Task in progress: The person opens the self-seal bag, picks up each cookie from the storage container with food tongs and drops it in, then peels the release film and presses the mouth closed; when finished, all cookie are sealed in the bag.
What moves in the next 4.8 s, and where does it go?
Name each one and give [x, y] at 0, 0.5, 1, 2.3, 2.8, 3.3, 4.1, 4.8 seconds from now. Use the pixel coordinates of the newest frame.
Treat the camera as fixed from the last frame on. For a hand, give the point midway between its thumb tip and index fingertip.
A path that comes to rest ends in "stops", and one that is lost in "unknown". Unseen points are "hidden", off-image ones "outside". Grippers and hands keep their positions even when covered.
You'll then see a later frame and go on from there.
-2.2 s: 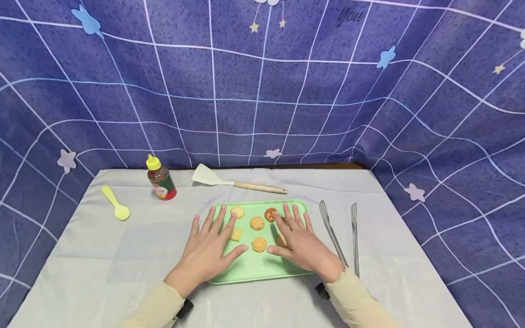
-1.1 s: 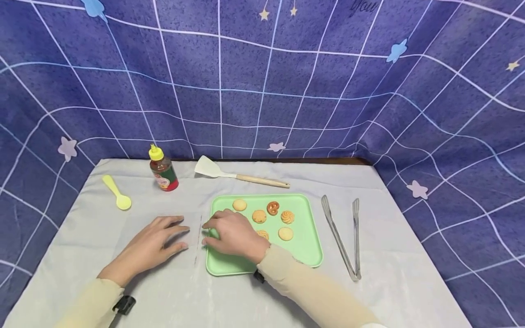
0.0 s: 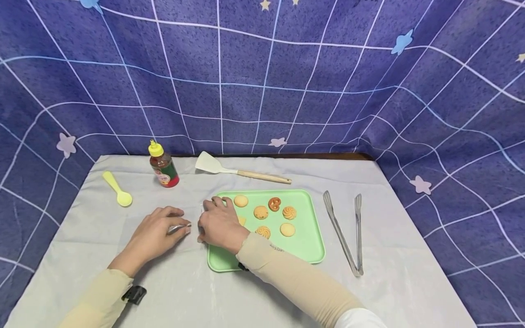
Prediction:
clear self-seal plastic bag: [162, 233] [164, 234] [168, 232] [177, 225] stops
metal food tongs: [349, 232] [349, 232] [349, 232] [349, 232] [353, 231] [351, 224] [322, 225] [313, 222]
left hand: [183, 228] [176, 217] [178, 224] [180, 227] stops
right hand: [194, 236] [194, 237] [196, 238] [328, 210] [350, 228] [350, 227] [327, 230] [320, 228]

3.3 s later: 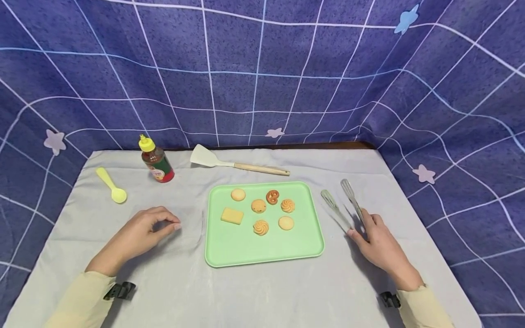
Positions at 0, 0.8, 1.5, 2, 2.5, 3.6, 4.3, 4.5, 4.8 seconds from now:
metal food tongs: [351, 217] [320, 218] [312, 216] [310, 214] [307, 214] [303, 214] [283, 214] [260, 216] [234, 220]
ridged round golden cookie: [288, 206] [288, 206] [287, 205] [285, 204] [280, 205] [279, 204] [256, 205] [232, 210] [197, 232]
right hand: [350, 220] [327, 223] [318, 221] [317, 220] [314, 219] [308, 218] [287, 218] [266, 220] [240, 223]

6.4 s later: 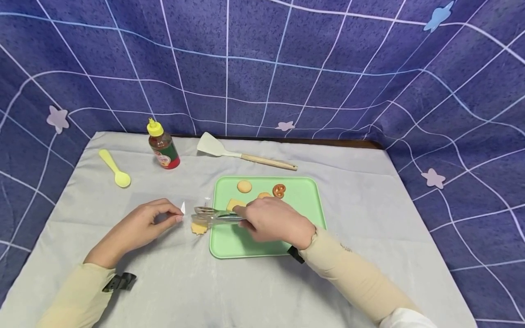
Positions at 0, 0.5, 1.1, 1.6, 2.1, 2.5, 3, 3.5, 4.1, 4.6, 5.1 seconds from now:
metal food tongs: [227, 218] [228, 220] [225, 218] [216, 218] [244, 212] [304, 200] [318, 209] [323, 219] [329, 214] stops
ridged round golden cookie: [199, 227] [200, 225] [196, 218] [187, 218] stops
plain round pale cookie: [292, 218] [292, 218] [292, 218] [292, 218] [292, 218] [292, 218] [292, 218] [293, 216] [296, 211] stops
right hand: [239, 223] [238, 226] [229, 221] [219, 226] [247, 214] [303, 204] [319, 213] [324, 223] [332, 218] stops

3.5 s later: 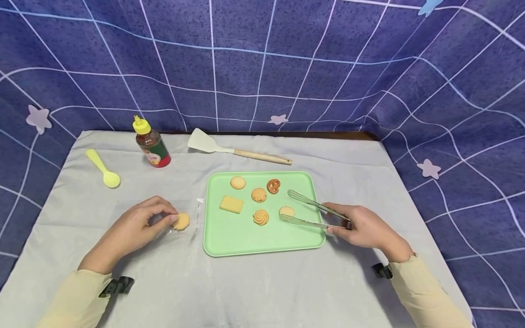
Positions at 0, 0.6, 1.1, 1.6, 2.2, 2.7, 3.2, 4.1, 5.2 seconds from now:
metal food tongs: [318, 214] [324, 209] [323, 208] [321, 210] [318, 210] [319, 209] [292, 210] [211, 219] [266, 205]
plain round pale cookie: [287, 212] [290, 206] [290, 202] [290, 203] [288, 204] [287, 203] [261, 207] [180, 220] [173, 225]
right hand: [320, 218] [327, 212] [325, 212] [324, 214] [322, 214] [322, 214] [295, 214] [217, 221] [269, 209]

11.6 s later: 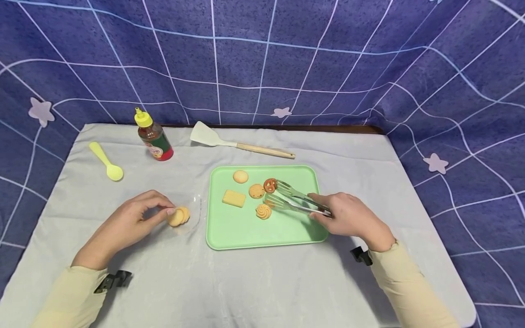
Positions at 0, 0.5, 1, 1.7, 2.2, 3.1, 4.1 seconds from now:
metal food tongs: [300, 201] [296, 195] [297, 195] [299, 194] [299, 192] [279, 184] [288, 185]
brown pretzel-shaped cookie: [270, 186] [271, 186] [272, 185] [275, 188] [257, 175] stops
right hand: [304, 205] [300, 200] [301, 200] [304, 201] [303, 199] [283, 189] [290, 191]

